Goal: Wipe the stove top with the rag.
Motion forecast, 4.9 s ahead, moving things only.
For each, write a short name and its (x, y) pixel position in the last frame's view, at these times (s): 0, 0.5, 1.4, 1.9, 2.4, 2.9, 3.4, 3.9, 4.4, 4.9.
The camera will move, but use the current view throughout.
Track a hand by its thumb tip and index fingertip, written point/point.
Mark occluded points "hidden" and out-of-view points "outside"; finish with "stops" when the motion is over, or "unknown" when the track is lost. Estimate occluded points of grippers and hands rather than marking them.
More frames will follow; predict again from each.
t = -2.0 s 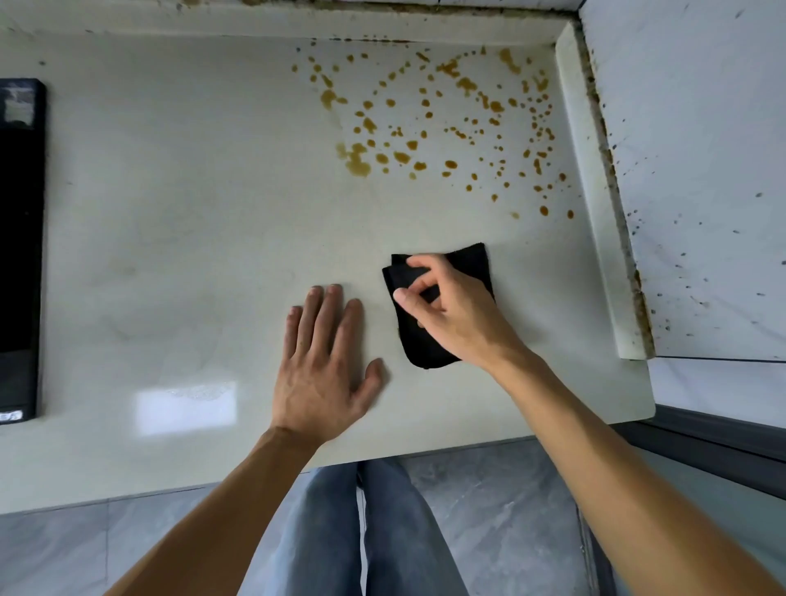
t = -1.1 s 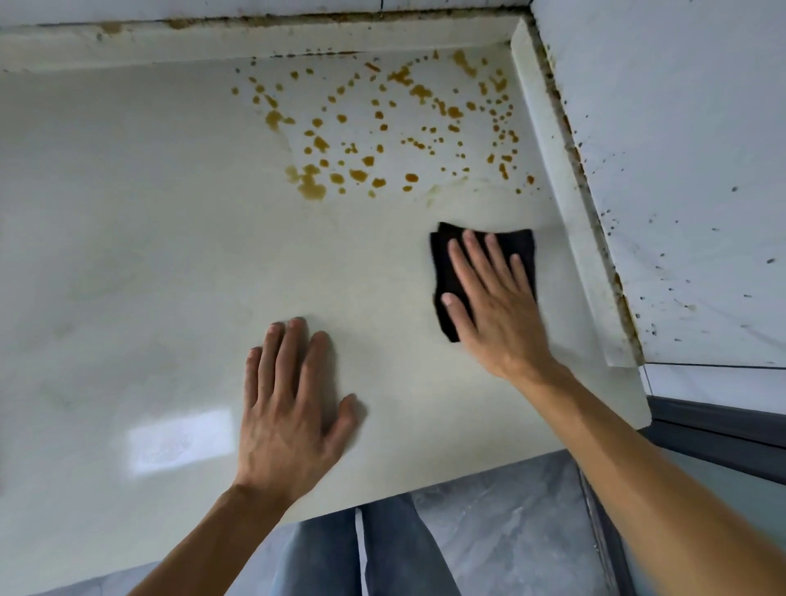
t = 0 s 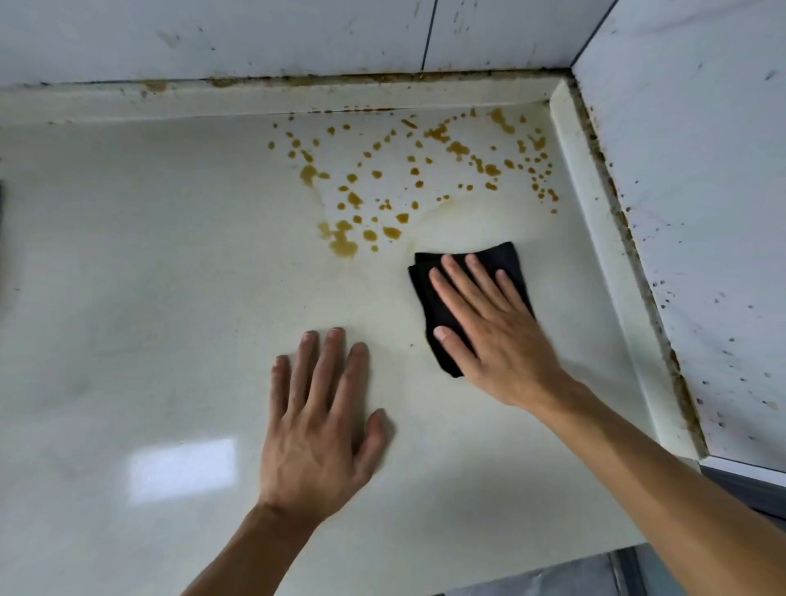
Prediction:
black rag: (469, 302) (420, 279) (310, 226) (326, 220) (359, 185) (393, 168) (418, 163) (418, 173) (407, 200) (420, 190)
left hand: (374, 410)/(349, 345) (375, 407)/(350, 345) (377, 414)/(352, 349) (272, 310)/(259, 272) (273, 310)/(256, 274) stops
right hand: (440, 328)/(439, 274) (393, 302)/(389, 248) (279, 245)/(273, 194) (291, 239)/(290, 190) (318, 193)/(335, 150) (351, 163)/(379, 127) (379, 152)/(409, 120) (378, 169)/(404, 132) (380, 218)/(381, 173) (385, 195)/(397, 185)

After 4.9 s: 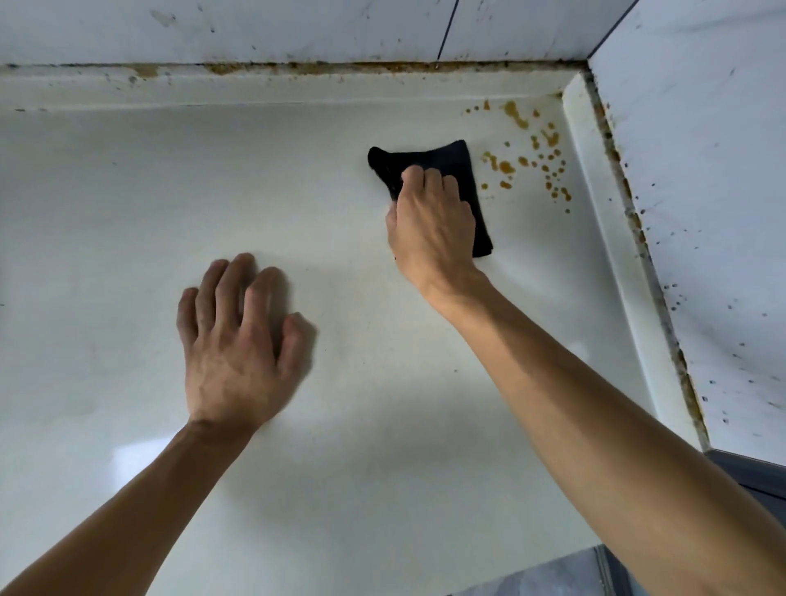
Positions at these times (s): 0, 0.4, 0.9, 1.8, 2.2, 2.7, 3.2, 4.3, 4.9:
black rag: (436, 190) (483, 152) (481, 209) (516, 177) (548, 180) (544, 161) (531, 149) (481, 371) outside
left hand: (286, 318)/(265, 281) (287, 318)/(266, 281) (289, 319)/(267, 278) (377, 285)/(350, 235) (436, 282)/(416, 239) (438, 283)/(417, 237) (436, 282)/(416, 236) (412, 402)/(412, 357) outside
right hand: (401, 196)/(412, 184) (517, 171)/(507, 161) (443, 237)/(440, 185) (468, 173)/(502, 132) (505, 184)/(546, 144) (503, 166)/(538, 122) (491, 155)/(521, 111) (489, 361)/(472, 334) outside

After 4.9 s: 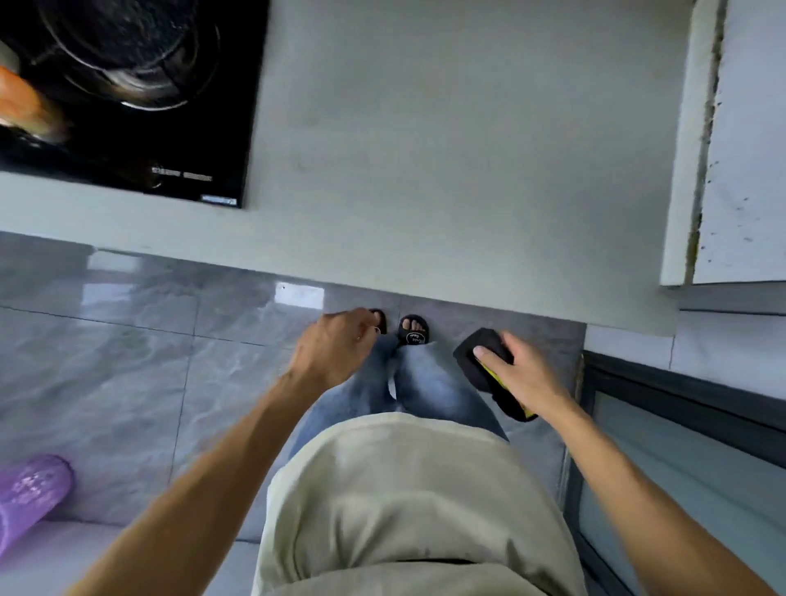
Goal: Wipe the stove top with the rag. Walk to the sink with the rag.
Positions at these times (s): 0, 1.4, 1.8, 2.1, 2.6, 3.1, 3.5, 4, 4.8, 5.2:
black rag: (491, 370) (242, 345) (157, 324) outside outside outside outside outside outside outside
left hand: (368, 324)/(372, 326) (160, 549)/(179, 542) (11, 528)/(34, 520) outside/(10, 556) outside outside outside outside outside outside
right hand: (477, 351)/(478, 349) (208, 352)/(227, 343) (125, 326)/(149, 318) outside outside outside outside outside outside outside

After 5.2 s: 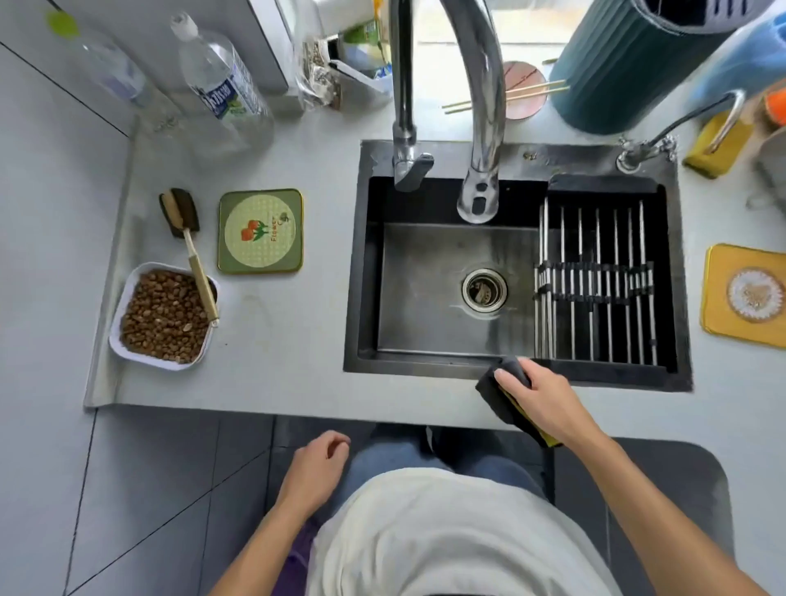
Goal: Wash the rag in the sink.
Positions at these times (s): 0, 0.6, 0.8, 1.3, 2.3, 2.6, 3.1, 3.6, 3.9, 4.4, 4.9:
black rag: (512, 397) (479, 289) (478, 273) (468, 272) (467, 285) hidden hidden hidden (472, 279) (456, 273) (472, 285)
left hand: (343, 445)/(353, 445) (428, 160)/(422, 141) (429, 161)/(432, 164) (440, 218)/(442, 208) (480, 236)/(471, 247) (494, 229)/(492, 260) (488, 231)/(485, 252) (472, 237)/(471, 249) (469, 234)/(471, 256) (427, 239)/(433, 258) (482, 251)/(478, 263)
right hand: (498, 373)/(508, 390) (487, 252)/(476, 262) (483, 233)/(473, 244) (473, 226)/(458, 237) (471, 237)/(454, 243) (477, 242)/(470, 245) (482, 241)/(460, 255) (461, 248)/(453, 246) (480, 229)/(464, 245) (489, 227)/(469, 243) (482, 227)/(451, 251)

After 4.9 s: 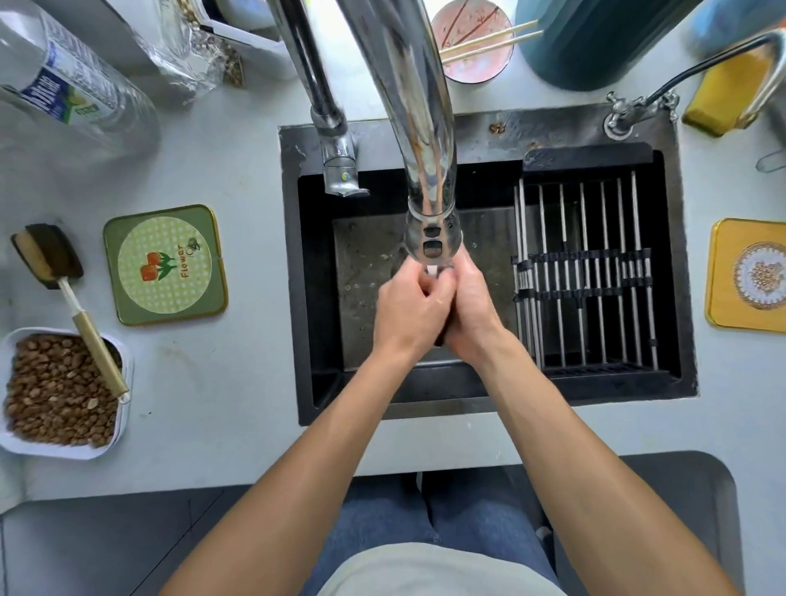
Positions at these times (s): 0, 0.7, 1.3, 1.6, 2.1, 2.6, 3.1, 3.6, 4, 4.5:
black rag: (440, 313) (431, 293) (455, 312) (429, 301) (445, 312) (437, 319) (432, 297) (440, 278) (446, 301) (424, 312)
left hand: (447, 270)/(444, 283) (399, 241)/(407, 260) (454, 242)/(456, 252) (403, 256)/(408, 272) (444, 250)/(443, 276) (414, 264)/(425, 281) (403, 264)/(401, 285) (449, 291)/(450, 280) (418, 282)/(430, 285) (431, 266)/(432, 280)
right hand: (445, 237)/(410, 272) (445, 243)/(437, 260) (440, 235)/(424, 248) (436, 246)/(413, 257) (450, 230)/(429, 241) (428, 254)/(420, 259) (455, 251)/(419, 269) (450, 276)/(440, 274) (484, 277)/(476, 286) (430, 315)/(448, 321)

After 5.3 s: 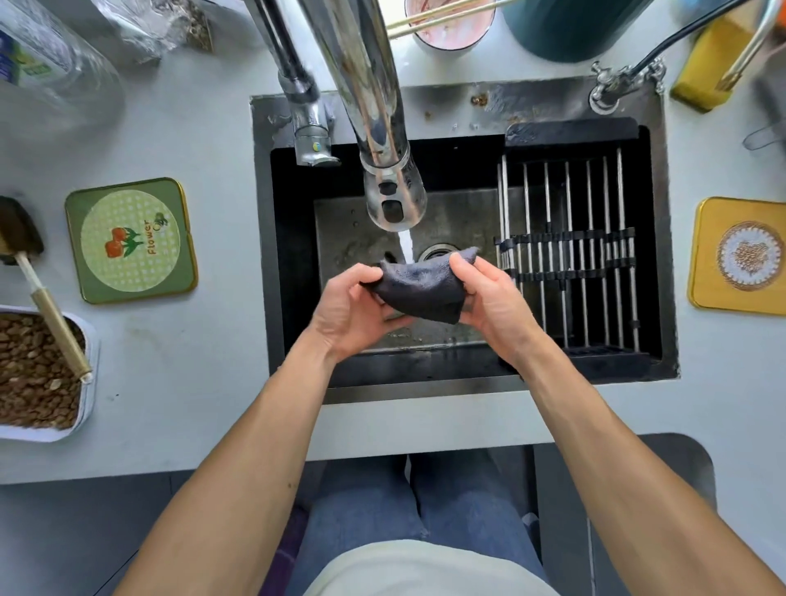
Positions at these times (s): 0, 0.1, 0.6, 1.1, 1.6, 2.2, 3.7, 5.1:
black rag: (421, 286) (414, 288) (424, 287) (418, 279) (428, 262) (413, 285) (411, 285) (407, 263)
left hand: (386, 273)/(405, 274) (373, 252)/(409, 278) (399, 271)/(408, 279) (399, 293)/(395, 256) (400, 269)/(390, 278) (404, 228)/(424, 241) (387, 237)/(393, 252) (411, 233)/(405, 231)
right hand: (450, 259)/(432, 262) (452, 258)/(434, 262) (455, 263)/(441, 265) (447, 290)/(459, 270) (453, 259)/(474, 245) (432, 270)/(423, 268) (418, 231)/(393, 248) (435, 246)/(443, 238)

